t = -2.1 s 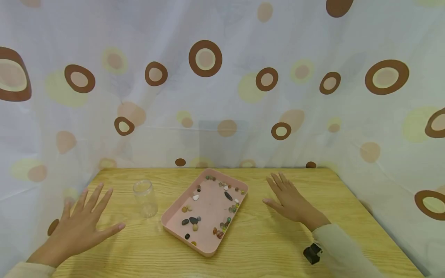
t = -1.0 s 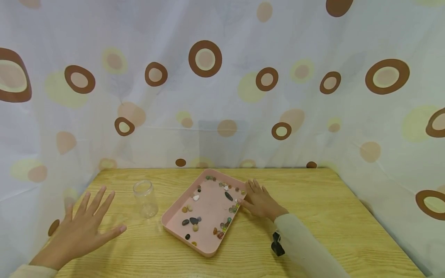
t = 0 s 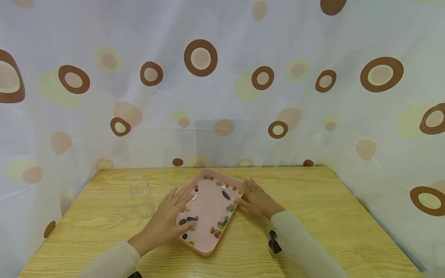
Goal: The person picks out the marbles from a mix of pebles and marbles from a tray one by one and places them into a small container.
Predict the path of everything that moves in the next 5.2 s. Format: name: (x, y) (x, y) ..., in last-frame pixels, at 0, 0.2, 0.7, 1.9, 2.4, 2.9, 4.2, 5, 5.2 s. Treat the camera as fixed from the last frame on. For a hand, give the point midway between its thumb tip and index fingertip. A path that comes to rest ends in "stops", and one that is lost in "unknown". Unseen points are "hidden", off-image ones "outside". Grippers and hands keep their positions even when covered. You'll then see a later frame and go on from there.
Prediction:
yellow-green glass marble: (219, 224) (219, 224) hidden (221, 222) (216, 214) (203, 196) (138, 184) stops
left hand: (201, 205) (215, 211) (227, 223) (227, 223) (222, 213) (208, 196) (146, 184) stops

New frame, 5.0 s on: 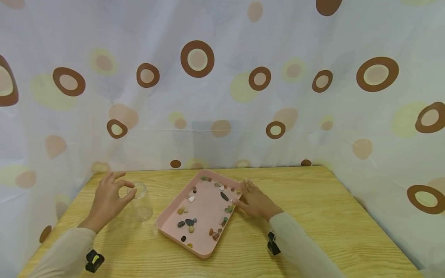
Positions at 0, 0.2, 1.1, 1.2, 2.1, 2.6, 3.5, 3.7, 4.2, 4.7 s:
yellow-green glass marble: (135, 188) (136, 188) (136, 187) (143, 215) stops
gray-green glass marble: (220, 230) (220, 230) (220, 230) (220, 230) (220, 230) (220, 230) (220, 228) (220, 225) (201, 207) (157, 188)
left hand: (143, 188) (144, 188) (145, 186) (148, 185) (223, 221) (227, 226) (226, 226) (225, 223) (207, 205) (164, 188)

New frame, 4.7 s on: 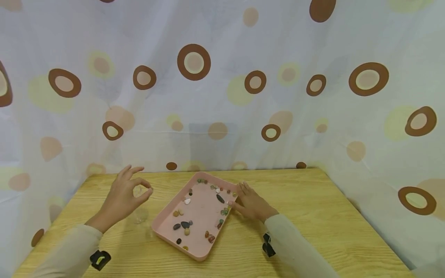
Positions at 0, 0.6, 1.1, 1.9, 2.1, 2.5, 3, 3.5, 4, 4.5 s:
gray-green glass marble: (152, 189) (131, 190) (131, 189) (131, 190) (139, 213) (139, 213) hidden hidden hidden hidden
left hand: (159, 189) (140, 190) (139, 190) (139, 190) (139, 190) (141, 188) (169, 196) (210, 214) (224, 224) (225, 223)

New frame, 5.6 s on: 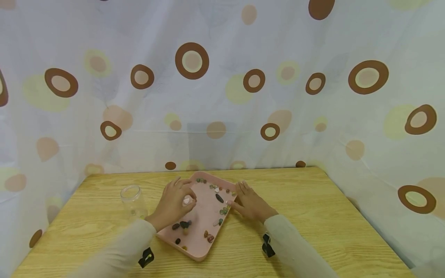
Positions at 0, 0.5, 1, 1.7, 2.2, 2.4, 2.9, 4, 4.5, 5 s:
green glass marble: (196, 201) (156, 184) (132, 182) (126, 183) (126, 184) (126, 185) (135, 216) hidden hidden hidden
left hand: (202, 200) (164, 184) (140, 181) (135, 181) (135, 183) (136, 184) (136, 186) (146, 178) (186, 176) (220, 195)

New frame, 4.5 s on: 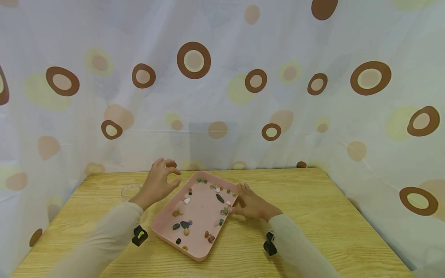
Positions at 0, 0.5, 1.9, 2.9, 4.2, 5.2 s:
dark green glass marble: (222, 212) (222, 212) (223, 209) (207, 186) (130, 189) (130, 189)
left hand: (187, 176) (221, 196) (228, 209) (213, 185) (138, 189) (139, 189)

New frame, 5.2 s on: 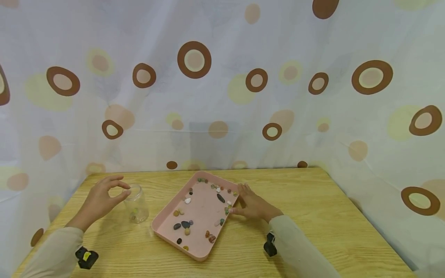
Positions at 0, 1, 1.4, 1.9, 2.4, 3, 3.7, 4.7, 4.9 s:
dark green glass marble: (131, 189) (139, 215) hidden hidden hidden hidden hidden hidden hidden
pale green glass marble: (227, 212) (227, 212) (227, 212) (227, 212) (227, 212) (227, 212) (227, 209) (220, 199) (214, 194)
left hand: (140, 189) (140, 188) (151, 179) (183, 174) (216, 184) (232, 205) (233, 207) (226, 199) (220, 193)

